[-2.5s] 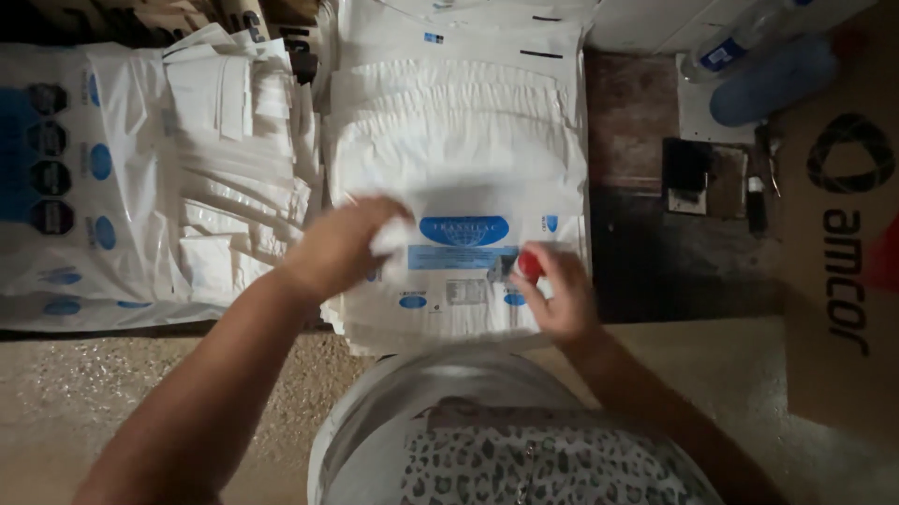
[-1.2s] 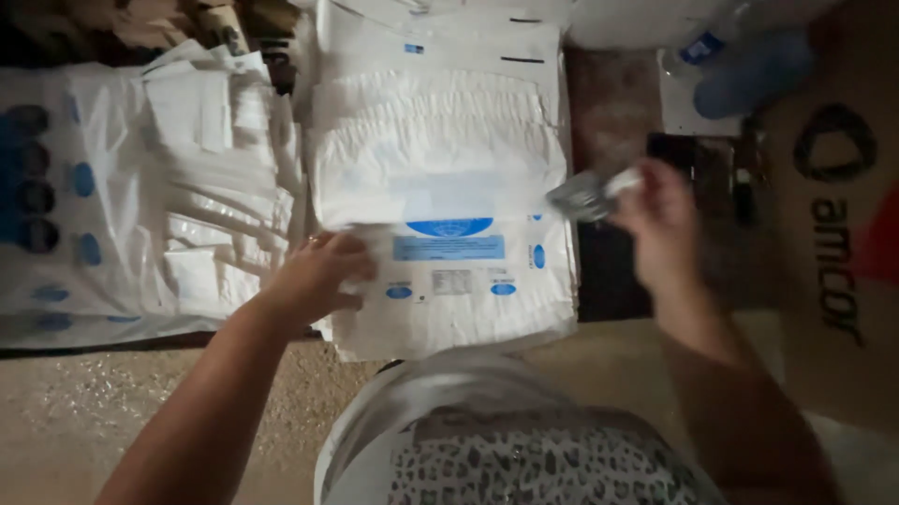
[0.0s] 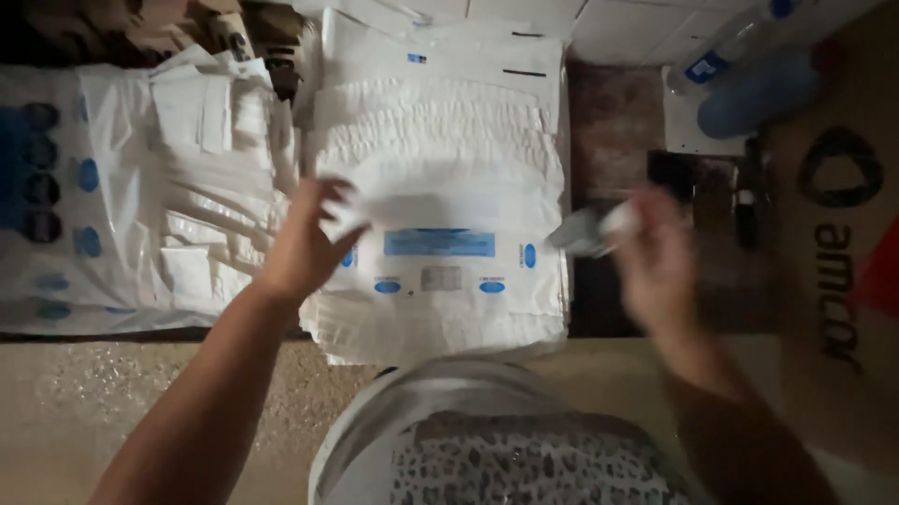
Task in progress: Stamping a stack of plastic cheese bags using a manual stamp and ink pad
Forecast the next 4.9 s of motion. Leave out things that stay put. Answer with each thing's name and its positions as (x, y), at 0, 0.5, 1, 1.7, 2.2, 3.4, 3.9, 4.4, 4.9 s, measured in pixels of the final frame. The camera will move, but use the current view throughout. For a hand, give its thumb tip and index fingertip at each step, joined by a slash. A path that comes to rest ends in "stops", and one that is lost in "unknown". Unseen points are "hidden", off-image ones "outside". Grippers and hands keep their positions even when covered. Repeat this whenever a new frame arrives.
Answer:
red-knobbed hand stamp: (596, 229) (517, 244) (511, 292) (485, 270) (551, 281) (496, 292) (557, 268) (485, 302) (561, 278)
white and blue cheese bag: (441, 281) (439, 275) (438, 215) hidden hidden hidden hidden hidden hidden
white and blue cheese bag: hidden hidden (429, 287) (431, 182) (433, 188) hidden hidden hidden hidden
white and blue cheese bag: hidden hidden hidden hidden hidden (431, 282) (434, 284) (429, 186) (436, 196)
left hand: (369, 226)/(348, 181) (356, 288)/(359, 277) (348, 208)/(351, 211) (319, 171)/(306, 156) (363, 286)/(368, 281) (305, 172)/(290, 168) (360, 295)/(363, 286) (321, 185)/(290, 168) (362, 317)/(364, 310)
right hand: (619, 228)/(638, 196) (526, 251)/(541, 216) (522, 303)/(539, 267) (491, 279)/(500, 247) (567, 289)/(594, 254) (494, 304)/(506, 273) (576, 276)/(598, 241) (480, 316)/(493, 287) (587, 287)/(609, 255)

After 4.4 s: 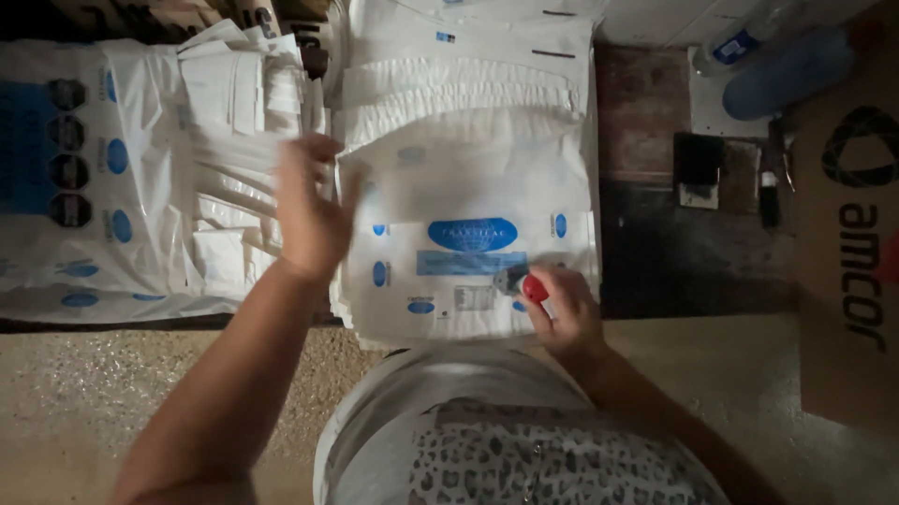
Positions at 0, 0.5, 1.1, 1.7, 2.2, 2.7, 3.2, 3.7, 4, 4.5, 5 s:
red-knobbed hand stamp: (523, 283) (598, 258) (559, 287) (588, 215) (527, 257) (731, 177) (725, 170) (564, 264) (526, 269) (614, 285) (542, 260)
white and blue cheese bag: (469, 274) (470, 275) (469, 164) (478, 168) hidden hidden hidden hidden hidden hidden hidden
white and blue cheese bag: hidden hidden (473, 268) (475, 261) (479, 168) (479, 174) (479, 174) hidden hidden hidden hidden
white and blue cheese bag: hidden hidden hidden hidden (476, 268) (476, 268) (478, 264) (478, 177) (476, 178) hidden hidden
white and blue cheese bag: hidden hidden hidden hidden hidden hidden hidden (478, 275) (478, 275) (472, 262) (474, 188)
left hand: (361, 165)/(333, 147) (394, 300)/(396, 293) (349, 171)/(336, 164) (398, 266)/(396, 260) (382, 175)/(358, 164) (383, 308)/(402, 275) (396, 260)/(396, 262) (405, 200)/(368, 147) (381, 316)/(390, 288) (397, 245)/(398, 247) (384, 319)/(394, 296)
right hand: (516, 297)/(532, 267) (626, 267)/(648, 234) (557, 311)/(578, 272) (606, 220)/(626, 186) (523, 268)/(537, 237) (743, 185)/(784, 153) (732, 176)/(768, 148) (563, 275)/(583, 237) (522, 280)/(536, 250) (621, 296)/(663, 258) (544, 270)/(559, 234)

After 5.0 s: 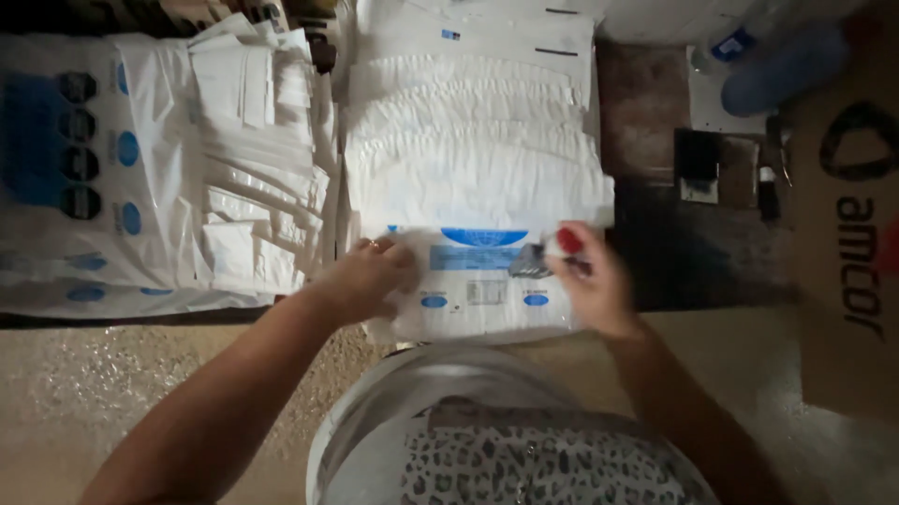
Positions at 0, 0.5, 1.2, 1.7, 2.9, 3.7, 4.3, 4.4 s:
red-knobbed hand stamp: (548, 252) (578, 286) (635, 265) (567, 296) (551, 259) (744, 159) (735, 150) (702, 176)
white and blue cheese bag: (480, 278) (481, 177) (478, 164) hidden hidden hidden hidden hidden
white and blue cheese bag: hidden (478, 271) (478, 271) (495, 155) hidden hidden hidden hidden
white and blue cheese bag: hidden hidden hidden hidden (480, 277) (498, 182) (481, 156) (481, 156)
left hand: (392, 312)/(402, 289) (366, 167)/(363, 159) (412, 287)/(415, 280) (379, 163)/(358, 146) (398, 332)/(417, 299) (396, 182)/(389, 195) (429, 273)/(438, 241) (407, 299)/(422, 275)
right hand: (550, 263)/(565, 227) (589, 301)/(617, 263) (651, 272)/(687, 241) (562, 312)/(592, 277) (554, 264)/(569, 230) (754, 171)/(780, 137) (746, 154)/(775, 123) (715, 179)/(756, 147)

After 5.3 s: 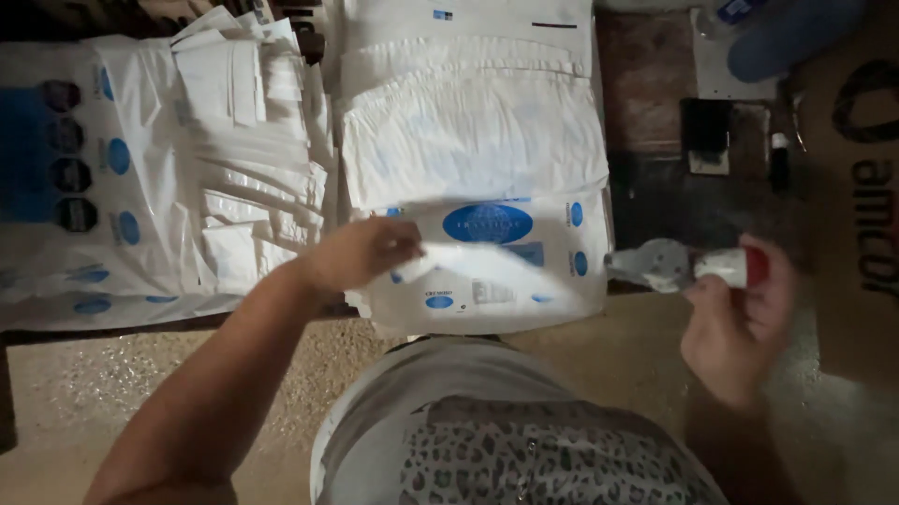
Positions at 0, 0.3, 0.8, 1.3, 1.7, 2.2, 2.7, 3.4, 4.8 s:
red-knobbed hand stamp: (688, 267) (582, 283) (602, 247) (649, 279) (593, 259) (587, 213) (624, 254) (548, 239) (606, 250)
white and blue cheese bag: (485, 264) (508, 188) (476, 141) hidden hidden hidden hidden hidden hidden
white and blue cheese bag: hidden (483, 271) (485, 260) (481, 246) (480, 139) (473, 141) hidden hidden hidden
white and blue cheese bag: hidden hidden hidden hidden (477, 246) (477, 246) (474, 245) (477, 147) hidden
left hand: (415, 258)/(423, 257) (410, 180)/(415, 184) (397, 312)/(419, 282) (417, 221)/(423, 225) (337, 116)/(335, 111) (438, 262)/(435, 248) (371, 273)/(384, 261) (364, 151)/(336, 129) (398, 208)/(399, 209)
right hand: (708, 267)/(746, 239) (585, 303)/(611, 261) (614, 262)/(647, 221) (665, 299)/(700, 258) (598, 274)/(631, 234) (597, 223)/(624, 185) (636, 264)/(663, 227) (549, 253)/(565, 218) (618, 260)/(646, 222)

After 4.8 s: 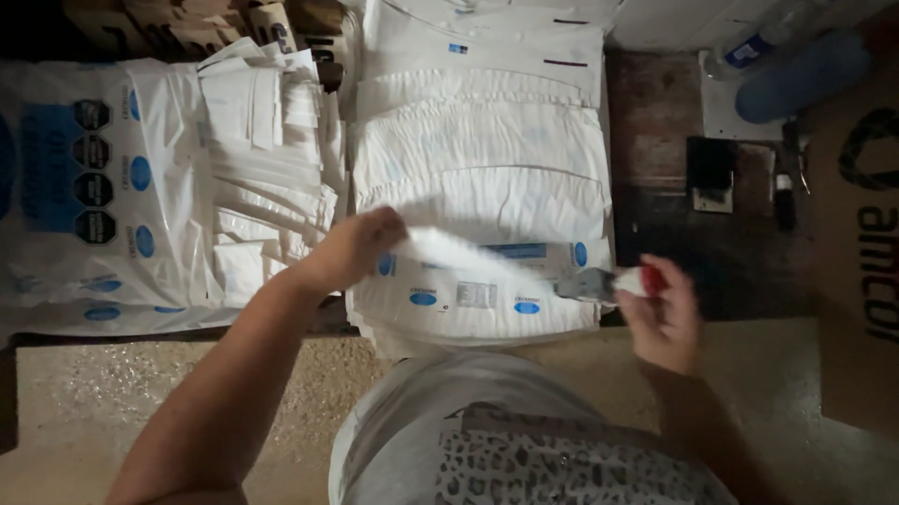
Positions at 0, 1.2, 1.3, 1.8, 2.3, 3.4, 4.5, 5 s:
red-knobbed hand stamp: (608, 285) (690, 204) (741, 190) (746, 171) (778, 166) (618, 288) (561, 236) (570, 281)
white and blue cheese bag: hidden (480, 276) (480, 276) (481, 271) (494, 226) (479, 195) hidden hidden
white and blue cheese bag: hidden hidden hidden hidden hidden hidden (474, 267) (480, 228)
left hand: (406, 233)/(407, 234) (390, 322)/(415, 275) (382, 323)/(415, 270) (392, 288)/(397, 284) (393, 203)/(393, 218) (397, 291)/(401, 280) (401, 273)/(403, 257) (393, 222)/(400, 223)
right hand: (620, 296)/(649, 260) (703, 214)/(741, 182) (751, 200)/(790, 171) (755, 181)/(779, 150) (798, 172)/(842, 144) (633, 305)/(670, 269) (568, 244)/(589, 208) (575, 296)/(611, 259)

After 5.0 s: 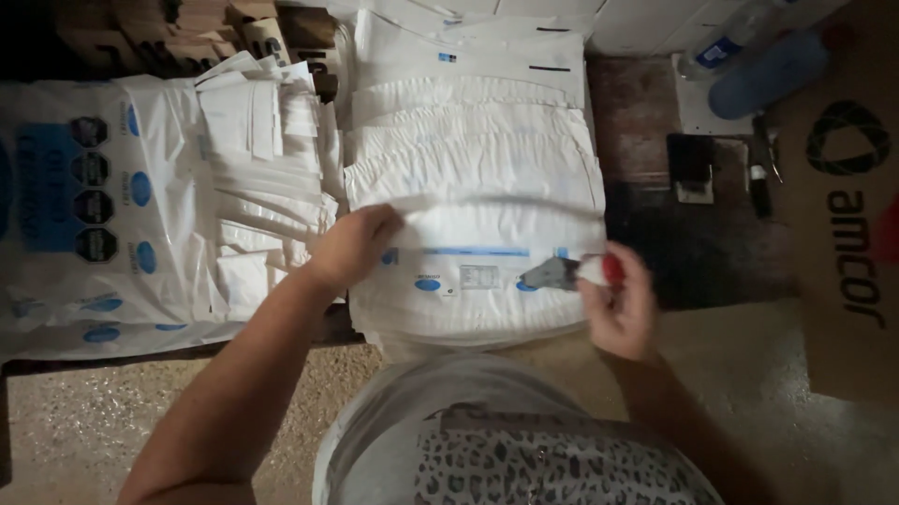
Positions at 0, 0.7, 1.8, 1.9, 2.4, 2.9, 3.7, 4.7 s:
red-knobbed hand stamp: (573, 272) (619, 251) (623, 268) (622, 271) (535, 278) (723, 172) (722, 152) (625, 250)
white and blue cheese bag: (478, 286) (480, 280) (484, 204) (484, 204) hidden hidden hidden hidden
white and blue cheese bag: hidden hidden (480, 278) (482, 279) (485, 277) (484, 280) (486, 181) (476, 192)
white and blue cheese bag: hidden hidden hidden hidden hidden hidden (496, 270) (480, 279)
left hand: (396, 225)/(402, 225) (425, 259)/(428, 259) (432, 267)/(431, 265) (434, 266)/(431, 267) (467, 255)/(468, 249) (437, 299)/(430, 300) (472, 256)/(456, 192) (416, 297)/(415, 291)
right hand: (579, 286)/(611, 248) (635, 257)/(667, 227) (635, 281)/(671, 243) (634, 284)/(667, 245) (528, 288)/(541, 265) (734, 181)/(772, 153) (732, 156)/(761, 128) (630, 261)/(671, 229)

